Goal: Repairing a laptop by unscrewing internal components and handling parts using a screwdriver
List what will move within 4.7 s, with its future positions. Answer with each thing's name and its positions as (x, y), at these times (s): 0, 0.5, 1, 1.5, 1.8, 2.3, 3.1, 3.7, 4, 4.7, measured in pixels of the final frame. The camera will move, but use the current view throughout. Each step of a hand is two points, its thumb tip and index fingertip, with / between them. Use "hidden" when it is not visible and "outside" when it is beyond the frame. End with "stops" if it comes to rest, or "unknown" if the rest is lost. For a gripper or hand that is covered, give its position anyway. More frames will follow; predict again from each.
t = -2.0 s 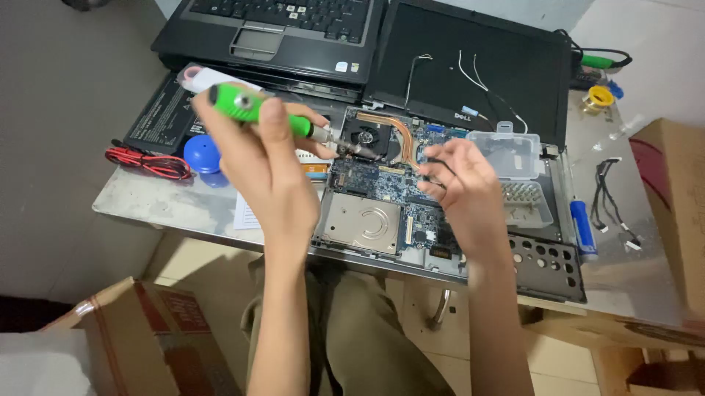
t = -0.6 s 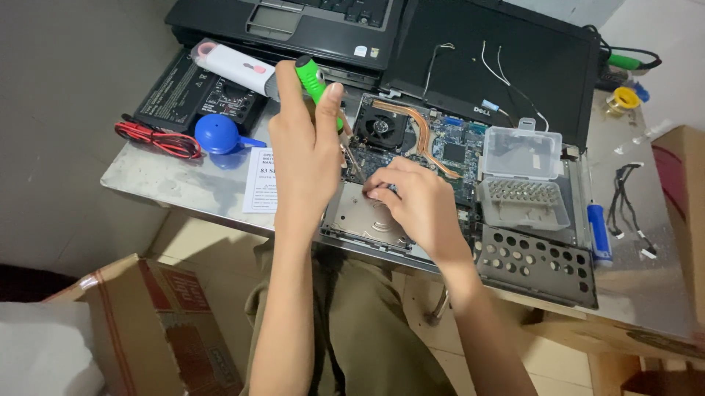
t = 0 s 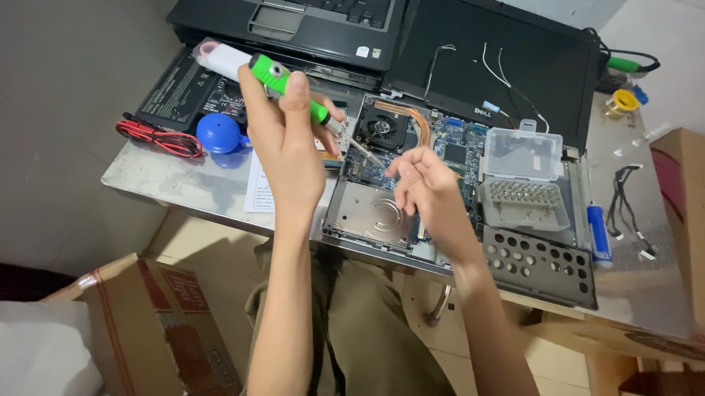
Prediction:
green-handled screwdriver: (315, 111) (318, 110) (328, 112) (334, 113) (333, 115) (330, 114) (337, 107) stops
left hand: (294, 77)/(288, 68) (293, 79)/(298, 81) (308, 85)/(304, 77) (317, 86)/(312, 79) (313, 88)/(311, 82) (328, 80)/(324, 81) (343, 89)/(325, 68) (346, 88)/(326, 63) (346, 88)/(330, 68) (347, 91)/(330, 73)
right hand: (404, 168)/(395, 169) (410, 171)/(410, 171) (417, 161)/(418, 149) (416, 164)/(417, 148) (420, 161)/(417, 149) (444, 142)/(416, 150) (378, 194)/(372, 188) (387, 197)/(371, 192) (380, 198)/(370, 192) (387, 198)/(373, 186)

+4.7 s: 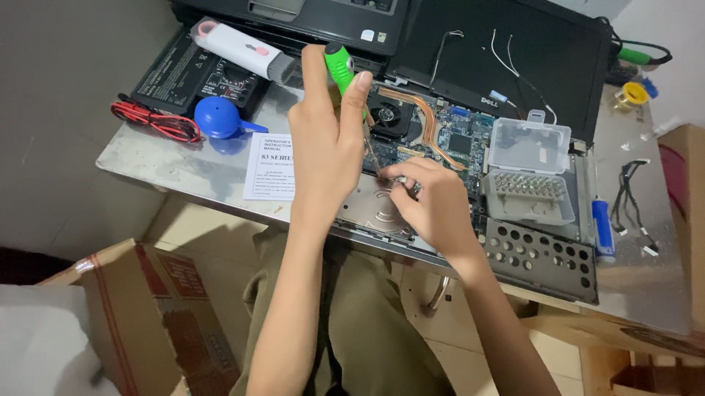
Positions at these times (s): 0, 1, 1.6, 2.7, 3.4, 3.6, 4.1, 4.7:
green-handled screwdriver: (350, 92) (366, 91) (385, 97) (404, 103) (405, 114) (401, 116) (402, 116) (407, 108)
left hand: (361, 75)/(343, 55) (380, 86)/(362, 62) (397, 101)/(383, 59) (412, 115)/(414, 99) (409, 114)/(411, 104) (420, 128)/(411, 99) (425, 133)/(409, 78) (413, 127)/(412, 99)
right hand: (396, 189)/(382, 177) (399, 189)/(386, 172) (394, 189)/(384, 174) (393, 87)/(410, 66) (419, 89)/(401, 61) (389, 84)/(407, 57) (397, 93)/(425, 80) (380, 98)/(431, 83)

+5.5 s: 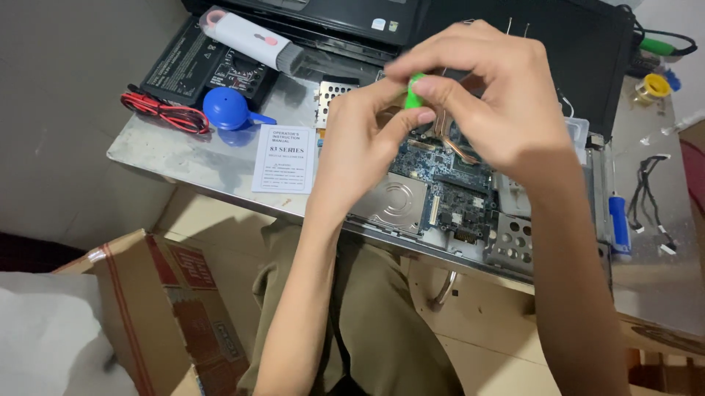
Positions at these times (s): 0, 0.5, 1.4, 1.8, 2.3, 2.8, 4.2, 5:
green-handled screwdriver: (412, 102) (410, 105) (156, 84) (163, 102) (244, 79) (259, 104) (351, 106) (350, 107)
left hand: (425, 116)/(425, 105) (424, 118)/(418, 98) (86, 87)/(120, 61) (122, 110)/(151, 98) (250, 58)/(242, 48) (258, 105)/(254, 88) (310, 95)/(319, 84) (302, 93)/(311, 86)
right hand: (425, 92)/(397, 69) (397, 90)/(411, 58) (313, 159)/(302, 148) (302, 149)/(297, 156) (302, 136)/(304, 134) (298, 147)/(307, 137) (467, 128)/(488, 102) (457, 132)/(475, 111)

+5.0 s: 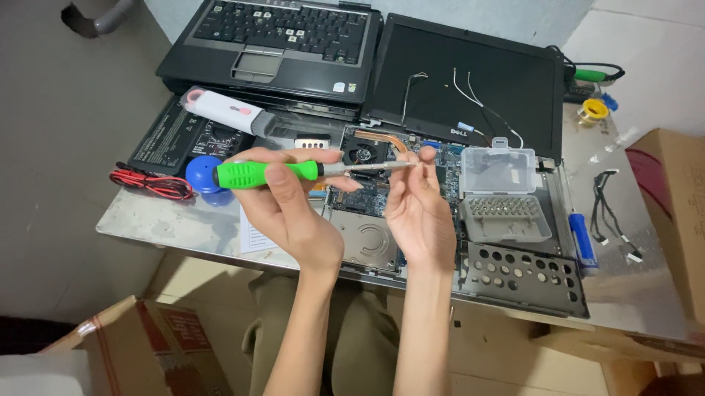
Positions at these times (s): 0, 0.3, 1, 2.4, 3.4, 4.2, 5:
green-handled screwdriver: (312, 171) (315, 175) (253, 162) (294, 155) (282, 152) (278, 154) (276, 154)
left hand: (268, 167)/(279, 156) (281, 174)/(280, 159) (220, 147)/(231, 137) (302, 144)/(297, 145) (288, 140)/(282, 136) (283, 141)/(280, 138) (279, 143)/(277, 132)
right hand: (417, 174)/(430, 154) (412, 169)/(427, 160) (446, 155)/(432, 140) (351, 229)/(347, 226) (355, 231)/(361, 229) (355, 229)/(353, 229) (354, 227)/(356, 223)

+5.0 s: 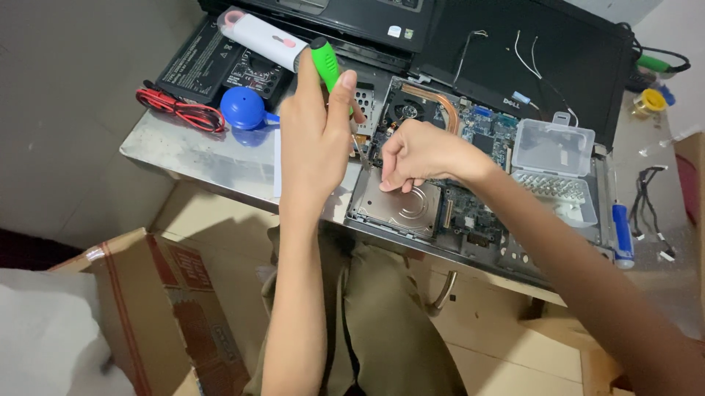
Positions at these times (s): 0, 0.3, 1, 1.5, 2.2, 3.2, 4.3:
green-handled screwdriver: (336, 90) (336, 92) (359, 98) (362, 98) (370, 98) (406, 116) (416, 122)
left hand: (345, 76)/(340, 65) (346, 77)/(341, 67) (369, 84)/(367, 83) (375, 88)/(370, 83) (382, 92)/(381, 84) (418, 124)/(426, 86) (423, 138)/(416, 133)
right hand: (389, 189)/(392, 186) (389, 188)/(395, 185) (390, 185)/(396, 183) (389, 185)/(397, 182) (389, 185)/(398, 184) (422, 107)/(403, 81) (428, 113)/(411, 82)

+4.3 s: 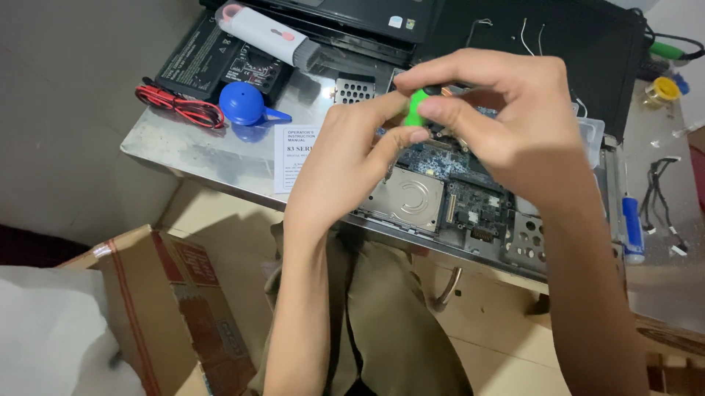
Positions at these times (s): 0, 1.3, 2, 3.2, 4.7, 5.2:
green-handled screwdriver: (413, 119) (411, 111) (410, 119) (409, 120) (380, 82) (415, 88)
left hand: (420, 135)/(414, 130) (406, 145)/(425, 123) (412, 136)/(409, 137) (440, 138)/(409, 104) (408, 79)/(391, 69) (428, 83)/(421, 71)
right hand: (425, 110)/(406, 77) (379, 107)/(431, 86) (418, 113)/(402, 71) (407, 106)/(404, 80) unknown

